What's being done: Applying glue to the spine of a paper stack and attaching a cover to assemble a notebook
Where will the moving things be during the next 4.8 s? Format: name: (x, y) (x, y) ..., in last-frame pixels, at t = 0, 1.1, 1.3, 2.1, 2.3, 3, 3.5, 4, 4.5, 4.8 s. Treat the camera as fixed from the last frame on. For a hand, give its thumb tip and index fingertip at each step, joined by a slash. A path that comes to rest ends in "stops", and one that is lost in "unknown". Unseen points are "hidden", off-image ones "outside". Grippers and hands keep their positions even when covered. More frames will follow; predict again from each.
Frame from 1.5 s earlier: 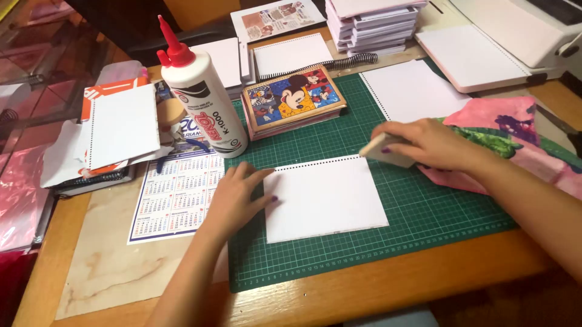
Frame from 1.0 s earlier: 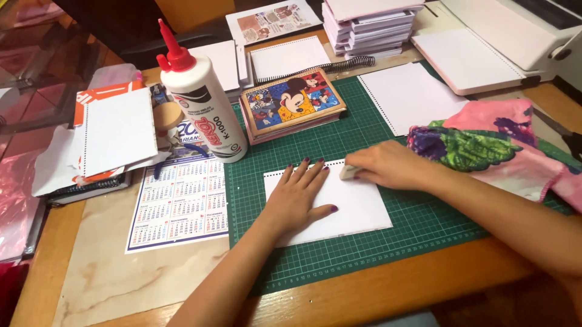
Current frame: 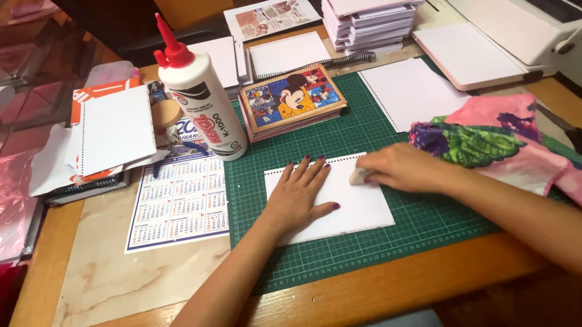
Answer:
beige rectangular smoothing pad: (360, 175) (341, 154) (355, 149) (285, 165) (282, 148) (366, 96) (378, 88) (378, 93) (363, 114) (354, 120)
left hand: (337, 204)/(328, 169) (299, 204)/(279, 168) (300, 204)/(280, 168) (322, 239)/(322, 202) (320, 237)/(320, 200) (275, 186)/(275, 168) (228, 170)/(227, 165) (216, 161)/(230, 178) (247, 170)/(253, 172) (267, 191)/(273, 173)
right hand: (369, 181)/(363, 173) (336, 159)/(330, 135) (351, 150)/(349, 132) (278, 174)/(273, 155) (275, 155)/(265, 133) (367, 91)/(363, 73) (383, 81)/(379, 66) (385, 90)/(387, 66) (366, 113)/(368, 86) (349, 122)/(345, 116)

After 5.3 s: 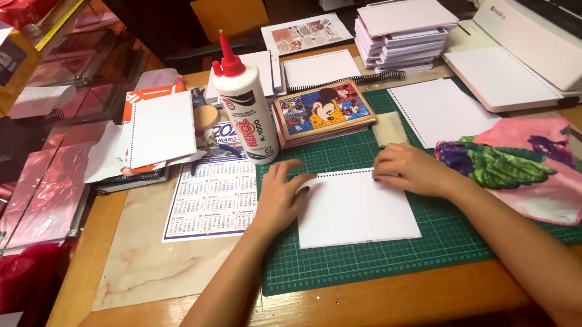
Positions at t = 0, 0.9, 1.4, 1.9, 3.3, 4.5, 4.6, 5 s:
pink floral cloth: (511, 165) (511, 165) (519, 160) (493, 173) (443, 152) (468, 177) (465, 179) (464, 184)
left hand: (305, 189)/(313, 177) (302, 180)/(301, 179) (301, 179)/(300, 181) (329, 186)/(329, 188) (412, 124)/(406, 106) (352, 210)/(350, 185) stops
right hand: (376, 180)/(374, 178) (442, 150)/(430, 145) (445, 165)/(438, 142) (462, 126)/(451, 121) (439, 117)/(428, 125) (377, 206)/(375, 201) (384, 218)/(379, 213) (410, 239)/(398, 236)

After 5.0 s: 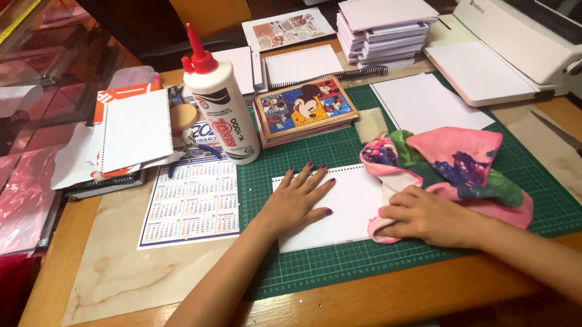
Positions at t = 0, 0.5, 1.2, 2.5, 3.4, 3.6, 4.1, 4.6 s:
pink floral cloth: (446, 177) (466, 168) (464, 161) (457, 158) (464, 161) (465, 167) (457, 169) (445, 177)
right hand: (393, 235)/(382, 232) (424, 203)/(399, 207) (399, 178)/(378, 166) (394, 170)/(375, 167) (400, 191)/(379, 192) (410, 213)/(388, 221) (385, 216)/(364, 216) (367, 234)/(354, 236)

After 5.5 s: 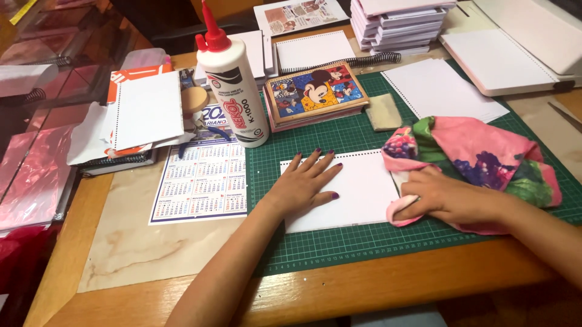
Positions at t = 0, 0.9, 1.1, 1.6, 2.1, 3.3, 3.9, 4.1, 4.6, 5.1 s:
pink floral cloth: (468, 168) (460, 171) (453, 168) (415, 166) (410, 163) (413, 161) (413, 158) (414, 158) (423, 159) (444, 160)
left hand: (336, 195)/(341, 165) (391, 237)/(390, 212) (395, 247)/(391, 213) (392, 248)/(388, 216) (369, 241)/(374, 227) (337, 244)/(349, 217) (309, 214)/(310, 190) (309, 215)/(309, 191) stops
right hand: (412, 207)/(394, 221) (374, 199)/(352, 207) (355, 213)/(338, 221) (332, 208)/(306, 227) (308, 196)/(296, 207) (307, 160)/(289, 149) (299, 167)/(286, 168) (298, 157)/(285, 153) (317, 164)/(304, 162) (361, 162)/(343, 158)

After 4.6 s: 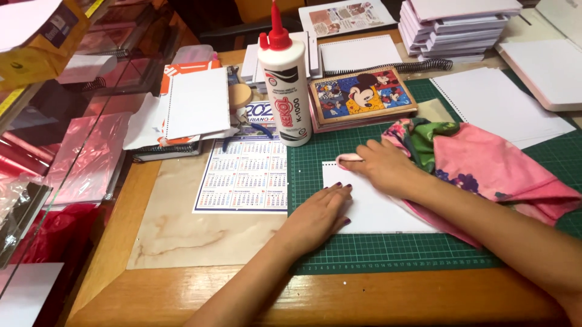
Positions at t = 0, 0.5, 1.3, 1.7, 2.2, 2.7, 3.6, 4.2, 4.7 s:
pink floral cloth: (475, 173) (497, 176) (538, 186) (540, 184) (516, 180) (514, 172) (499, 171) (490, 179) (530, 187)
left hand: (350, 219)/(347, 199) (351, 220)/(348, 198) (350, 221)/(355, 190) (310, 175)/(313, 158) (303, 145)/(333, 136) (386, 180)/(389, 160) (378, 209)/(380, 186) (380, 220)/(380, 191) (379, 220)/(379, 192)
right hand: (358, 168)/(344, 165) (403, 170)/(384, 164) (445, 164)/(436, 151) (442, 161)/(448, 132) (399, 177)/(384, 183) (399, 165)/(392, 160) (377, 142)/(377, 141) (382, 167)/(373, 168) (445, 170)/(427, 163)

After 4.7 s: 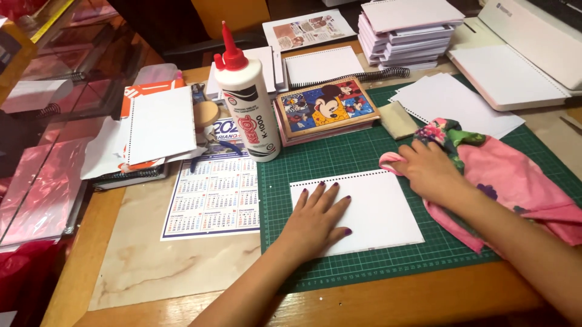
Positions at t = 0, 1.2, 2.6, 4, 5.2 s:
pink floral cloth: (486, 182) (488, 180) (465, 175) (470, 180) (470, 186)
left hand: (350, 228)/(348, 200) (351, 227)/(348, 197) (350, 227)/(349, 201) (335, 221)/(341, 196) (335, 222)/(341, 195)
right hand: (410, 171)/(394, 166) (378, 170)/(376, 155) (337, 181)/(335, 149) (380, 214)/(367, 211) (405, 229)/(388, 239)

